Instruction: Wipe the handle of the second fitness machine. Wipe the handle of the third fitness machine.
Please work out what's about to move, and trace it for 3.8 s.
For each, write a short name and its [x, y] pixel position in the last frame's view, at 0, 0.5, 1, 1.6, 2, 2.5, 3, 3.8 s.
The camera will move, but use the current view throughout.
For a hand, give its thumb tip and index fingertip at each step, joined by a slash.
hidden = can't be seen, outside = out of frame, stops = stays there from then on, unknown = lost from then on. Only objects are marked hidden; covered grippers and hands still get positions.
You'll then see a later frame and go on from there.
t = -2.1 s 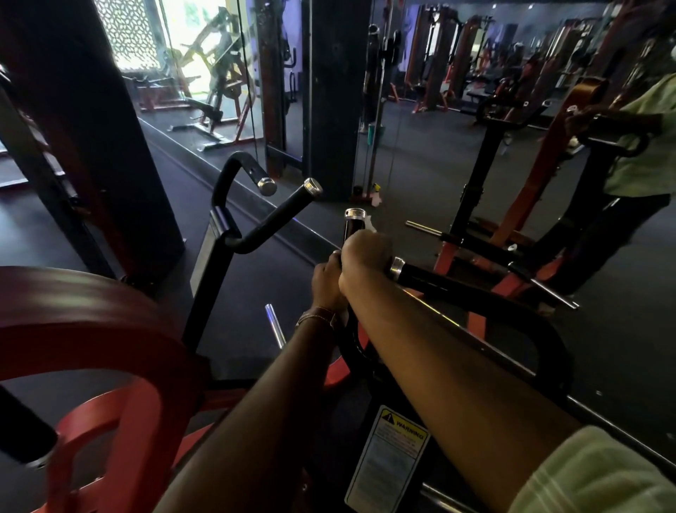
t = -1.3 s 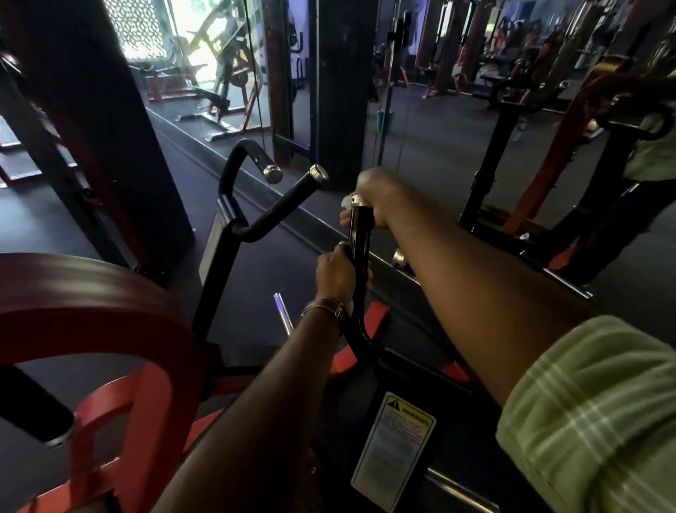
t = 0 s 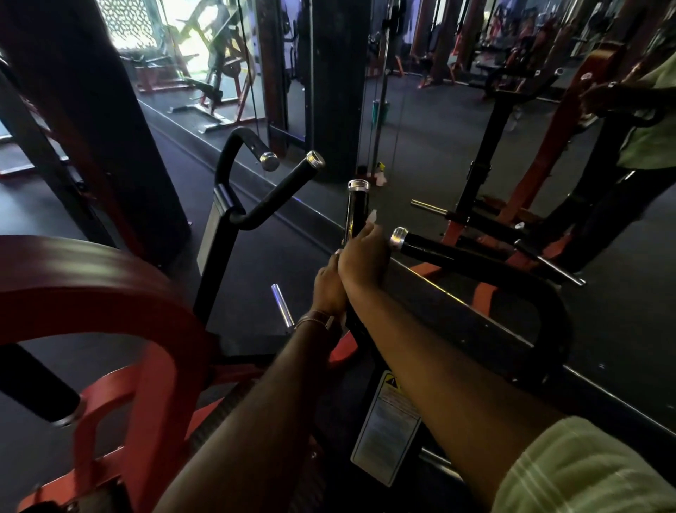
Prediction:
crumpled white wipe: [371, 219] [361, 247] [370, 293] [433, 337] outside hidden hidden hidden
left hand: [350, 262]/[354, 258] [342, 272]/[349, 275] [332, 284]/[346, 298] [424, 316]/[438, 344] outside unknown
right hand: [367, 227]/[359, 231] [362, 251]/[359, 248] [371, 286]/[369, 285] [446, 344]/[442, 329] outside unknown

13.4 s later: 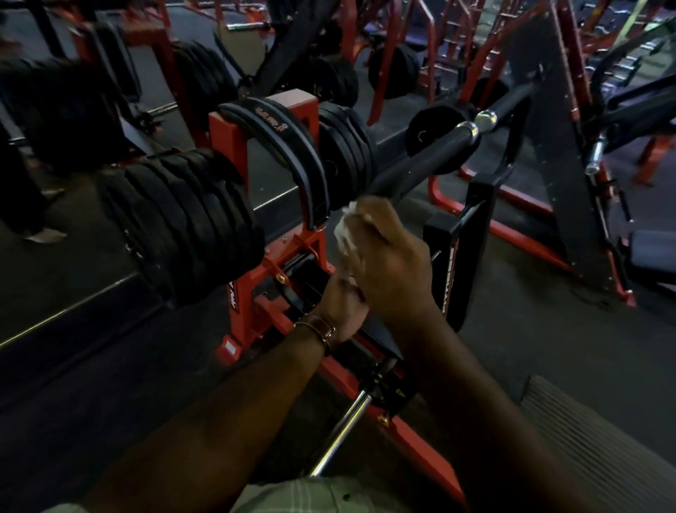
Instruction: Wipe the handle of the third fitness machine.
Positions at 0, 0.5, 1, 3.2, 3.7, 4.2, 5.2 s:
crumpled white wipe: hidden hidden [403, 208] [368, 221] [360, 219] [391, 187] [403, 214]

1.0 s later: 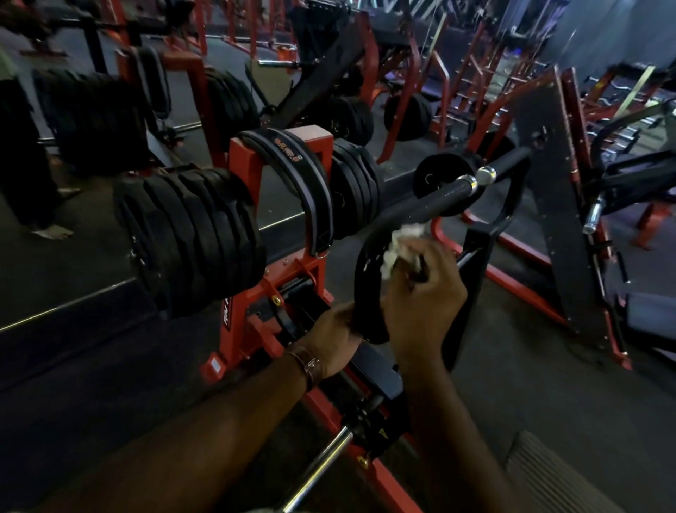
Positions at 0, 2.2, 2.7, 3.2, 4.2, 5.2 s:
crumpled white wipe: [400, 249] [366, 257] [358, 254] [391, 228] [400, 254] [393, 211]
right hand: [394, 264]/[396, 250] [366, 272]/[367, 257] [360, 270]/[348, 262] [403, 234]/[402, 209] [398, 263]/[400, 250] [411, 221]/[407, 203]

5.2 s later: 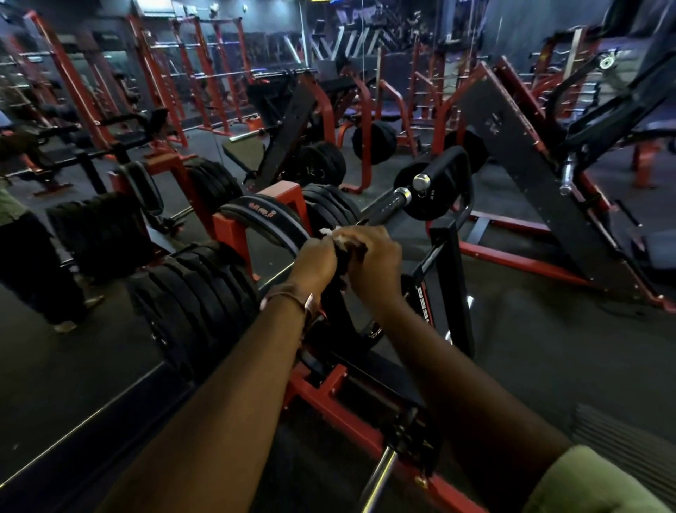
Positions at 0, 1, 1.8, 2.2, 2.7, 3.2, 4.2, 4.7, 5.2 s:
crumpled white wipe: [336, 237] [361, 253] [362, 215] [362, 215] [395, 223] [369, 243] [395, 191] [390, 185] [407, 186]
left hand: [330, 233]/[342, 247] [328, 222]/[331, 246] [357, 236]/[337, 237] [360, 249]/[344, 222] [365, 237]/[347, 218] [364, 238]/[348, 217] [373, 229]/[351, 215] [379, 221]/[355, 213] [380, 220]/[356, 213]
right hand: [352, 241]/[344, 228] [362, 259]/[362, 247] [374, 228]/[364, 214] [378, 227]/[370, 208] [393, 225]/[394, 213] [369, 243]/[371, 233] [404, 206]/[390, 195] [399, 184]/[387, 192] [410, 185]/[410, 193]

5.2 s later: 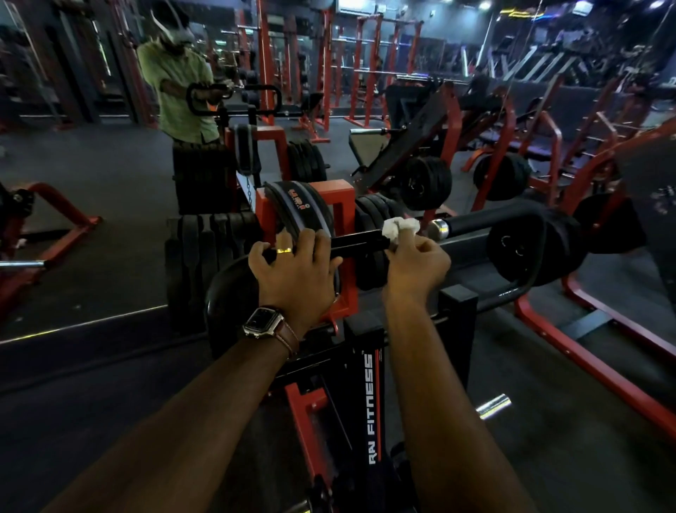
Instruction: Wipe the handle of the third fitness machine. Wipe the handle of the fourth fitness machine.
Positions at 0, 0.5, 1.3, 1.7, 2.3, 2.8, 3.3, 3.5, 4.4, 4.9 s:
crumpled white wipe: [399, 227] [393, 224] [393, 239] [378, 241] [339, 278] outside hidden hidden hidden hidden
left hand: [331, 252]/[313, 233] [331, 254]/[314, 234] [331, 254]/[313, 234] [329, 257]/[316, 232] [319, 272]/[329, 268] [388, 507]/outside unknown
right hand: [405, 227]/[399, 237] [394, 224]/[380, 223] [389, 242]/[384, 248] [370, 243]/[366, 251] [335, 287]/[325, 283] outside unknown

